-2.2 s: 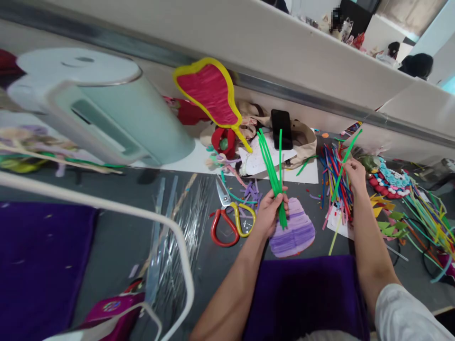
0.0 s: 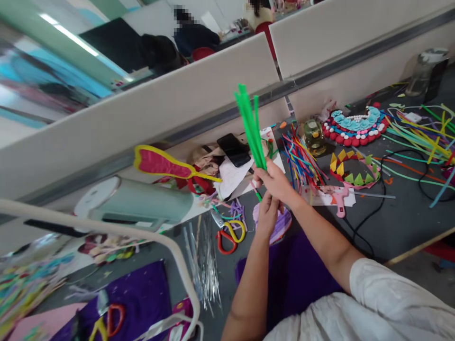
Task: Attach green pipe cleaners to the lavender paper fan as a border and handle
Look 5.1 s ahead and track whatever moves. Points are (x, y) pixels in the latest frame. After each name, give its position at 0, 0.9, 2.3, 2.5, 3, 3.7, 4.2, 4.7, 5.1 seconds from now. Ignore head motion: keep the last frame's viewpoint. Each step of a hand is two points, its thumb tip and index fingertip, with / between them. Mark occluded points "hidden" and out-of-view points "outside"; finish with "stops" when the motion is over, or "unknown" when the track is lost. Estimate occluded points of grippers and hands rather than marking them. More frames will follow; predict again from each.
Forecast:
bunch of green pipe cleaners: (256, 140) (255, 189) (313, 176) (314, 177) (318, 175) (325, 175) (328, 173) (311, 172) (258, 172)
pink glue gun: (339, 196) (343, 196) hidden (356, 198) (358, 197) (355, 206) (353, 206) (348, 207) (344, 203)
white printed paper card: (331, 197) (331, 197) (331, 197) (331, 197) (331, 197) (339, 202) (341, 205) (335, 201) (328, 198)
left hand: (279, 195)/(280, 198) (267, 218)/(272, 219) (316, 203)/(319, 212) (318, 204)/(320, 213) (320, 206)/(322, 213) (321, 207)/(325, 209) (322, 207)/(326, 210) (311, 204)/(319, 206) (275, 192)/(281, 198)
right hand: (256, 169)/(256, 170) (343, 208)/(347, 199) unknown

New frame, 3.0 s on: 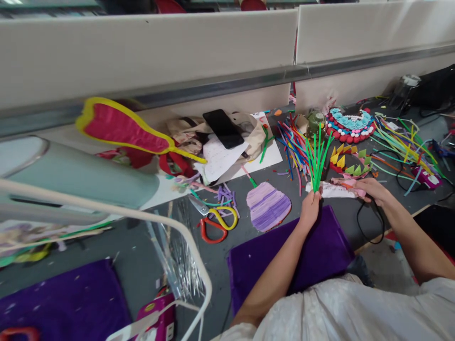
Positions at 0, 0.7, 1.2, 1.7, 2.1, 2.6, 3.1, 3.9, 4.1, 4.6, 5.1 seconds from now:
bunch of green pipe cleaners: (317, 165) (322, 166) (326, 164) (312, 161) (256, 157) (267, 169) stops
pink glue gun: (353, 186) (348, 194) (348, 193) (344, 194) (341, 190) (335, 196) (316, 189) (322, 201) (320, 202) (325, 197) (321, 198)
white printed paper card: (335, 190) (331, 192) (333, 194) (327, 191) (322, 188) (340, 186) (327, 181) (340, 195) (340, 195) (336, 199) (338, 202)
left hand: (320, 192)/(320, 200) (320, 193)/(322, 197) (321, 193)/(323, 197) (314, 189)/(319, 192) (278, 177)/(281, 184) (311, 195)/(317, 198) (327, 192)/(318, 192) (323, 197)/(324, 199) (316, 194)/(323, 200) (334, 207)/(323, 199) (322, 198)/(322, 198)
right hand: (351, 185)/(357, 192) (346, 188)/(352, 198) (350, 189)/(358, 195) (345, 193)/(342, 201) (341, 192)/(338, 208) (331, 207)/(330, 205) (348, 204)/(341, 203) (335, 192)/(332, 197) (335, 191)/(332, 196) (332, 190)/(327, 191) (332, 189)/(327, 192)

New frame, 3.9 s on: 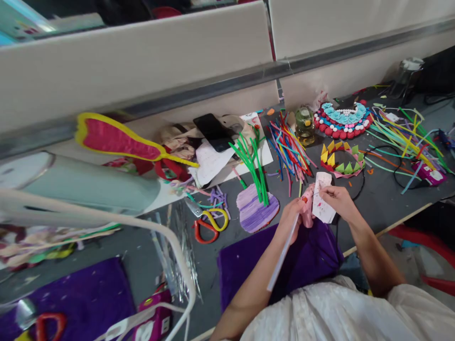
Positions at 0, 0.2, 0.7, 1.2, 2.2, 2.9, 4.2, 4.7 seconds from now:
pink glue gun: (306, 204) (305, 205) (311, 199) (305, 201) (303, 198) (308, 196) (293, 194) (302, 196)
white printed paper card: (323, 198) (324, 198) (320, 202) (323, 205) (320, 196) (318, 198) (318, 181) (316, 174)
left hand: (305, 200)/(309, 202) (299, 197)/(308, 203) (318, 211)/(307, 202) (303, 202)/(306, 201) (296, 200)/(304, 193) (307, 202)/(307, 198) (279, 195)/(294, 191) (306, 212)/(302, 199)
right hand: (319, 194)/(318, 199) (320, 193)/(319, 198) (318, 192)/(313, 193) (318, 191)/(314, 194) (320, 185)/(319, 187) (319, 190)/(316, 184) (323, 181)/(318, 179) (310, 185)/(307, 187)

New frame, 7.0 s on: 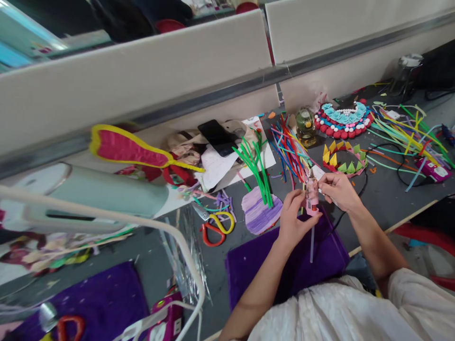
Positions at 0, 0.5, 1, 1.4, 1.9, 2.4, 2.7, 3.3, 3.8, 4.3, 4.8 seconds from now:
pink glue gun: (312, 195) (304, 192) (307, 193) (312, 187) (314, 180) (314, 189) (318, 192) (314, 195) (307, 198) stops
left hand: (320, 214)/(309, 196) (317, 209)/(300, 194) (319, 209)/(304, 192) (324, 202)/(307, 188) (319, 194)/(311, 179) (310, 185)/(311, 188) (310, 186)/(312, 186) (304, 183)/(305, 186) (299, 184)/(301, 188) (297, 183)/(300, 184) (295, 184)/(299, 187)
right hand: (316, 185)/(319, 190) (310, 187)/(310, 190) (314, 187)/(314, 189) (323, 180)/(323, 184) (318, 183)/(314, 178) (320, 183)/(313, 182) (319, 184)/(313, 182) (316, 186)/(313, 186) (314, 189)/(308, 188) stops

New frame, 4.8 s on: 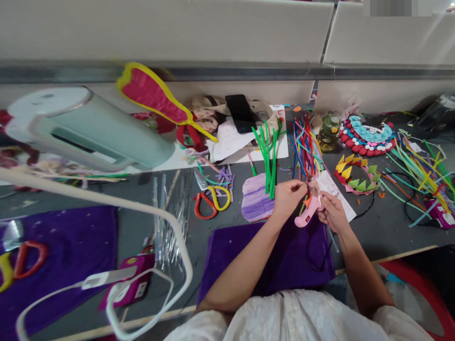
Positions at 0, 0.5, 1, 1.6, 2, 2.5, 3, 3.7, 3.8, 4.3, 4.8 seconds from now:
pink glue gun: (312, 206) (314, 205) (314, 202) (315, 203) (315, 202) (315, 203) (317, 210) (316, 225) (317, 227) (321, 219) (321, 225)
left hand: (306, 187)/(308, 190) (309, 183)/(310, 188) (316, 205)/(310, 207) (315, 208)/(307, 214) (318, 206)/(311, 209) (313, 205)/(319, 201) (317, 212)/(321, 210) (315, 231)/(320, 223) (316, 232)/(321, 223) (319, 220)/(314, 206) (325, 232)/(322, 222)
right hand: (322, 198)/(316, 194) (323, 197)/(316, 193) (321, 191)/(316, 189) (324, 187)/(320, 192) (327, 189)/(324, 188) (322, 198)/(320, 197) (326, 202)/(321, 204) (325, 220)/(322, 221) (325, 218)/(322, 219) (324, 230)/(326, 210) (319, 237)/(321, 222)

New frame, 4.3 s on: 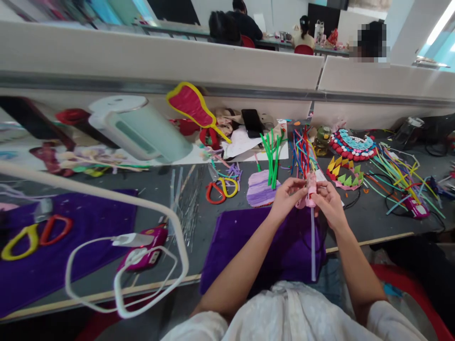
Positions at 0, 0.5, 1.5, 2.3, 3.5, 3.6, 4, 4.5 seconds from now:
pink glue gun: (311, 190) (311, 194) (320, 197) stops
left hand: (309, 190)/(306, 184) (313, 194)/(311, 193) (320, 200)/(316, 191) (316, 194)/(317, 194) (315, 194)/(315, 195) (315, 193)/(315, 195) (313, 196)/(316, 193) (310, 195)/(308, 199)
right hand: (312, 195)/(315, 186) (309, 202)/(311, 193) (327, 187)/(322, 190) (321, 202)/(322, 194) (316, 203)/(316, 198) (315, 203)/(315, 198) (315, 200)/(315, 194) (313, 204)/(313, 196)

